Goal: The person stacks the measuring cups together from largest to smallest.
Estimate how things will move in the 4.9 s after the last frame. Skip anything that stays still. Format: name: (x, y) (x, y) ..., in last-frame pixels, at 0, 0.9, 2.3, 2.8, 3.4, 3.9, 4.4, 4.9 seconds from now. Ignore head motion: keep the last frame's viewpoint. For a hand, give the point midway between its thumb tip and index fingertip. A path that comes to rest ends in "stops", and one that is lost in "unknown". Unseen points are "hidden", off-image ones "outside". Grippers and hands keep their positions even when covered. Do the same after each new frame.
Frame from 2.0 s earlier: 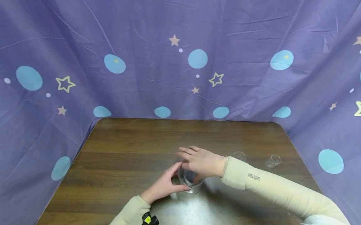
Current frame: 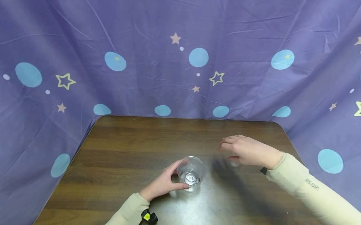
right hand: (221, 156) (240, 153) (239, 156) (239, 156) (237, 156) (235, 156) stops

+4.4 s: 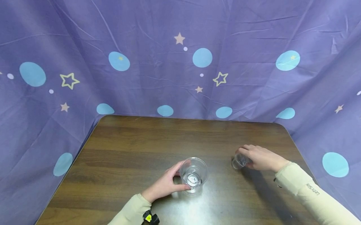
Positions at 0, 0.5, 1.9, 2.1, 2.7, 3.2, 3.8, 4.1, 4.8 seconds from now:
medium clear plastic measuring cup: (240, 161) (240, 160) (238, 160) (238, 160) (235, 160) (232, 159) (226, 160) (224, 159) (221, 158)
right hand: (237, 159) (238, 160) (236, 159) (236, 159) (234, 158) (230, 158) (224, 157) (223, 156) (220, 155)

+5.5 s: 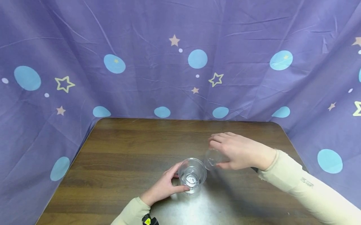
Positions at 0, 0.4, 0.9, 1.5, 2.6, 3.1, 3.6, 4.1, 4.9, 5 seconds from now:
medium clear plastic measuring cup: (213, 159) (207, 159) (202, 163) (196, 167) (192, 174) (192, 175) stops
right hand: (211, 157) (205, 157) (198, 162) (193, 167) (188, 173) stops

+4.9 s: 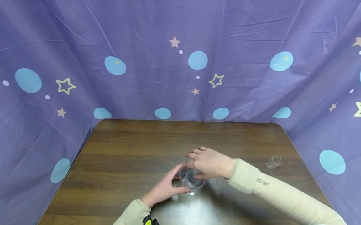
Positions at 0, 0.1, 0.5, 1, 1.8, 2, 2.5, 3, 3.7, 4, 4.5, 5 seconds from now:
right hand: (186, 174) (187, 173) (192, 171) (199, 169) (214, 163) (216, 163) (225, 161) (231, 160) (242, 157) (249, 155) (259, 152) (266, 156)

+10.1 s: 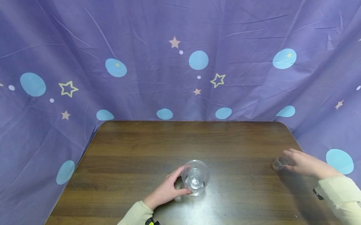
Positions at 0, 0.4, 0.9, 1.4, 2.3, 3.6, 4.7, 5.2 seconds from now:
small clear plastic measuring cup: (280, 162) (277, 163) (274, 162) (271, 163) (268, 164) (261, 166) (255, 168) (253, 169)
right hand: (277, 163) (274, 163) (272, 163) (268, 163) (265, 165) (257, 166) (252, 168) (249, 169)

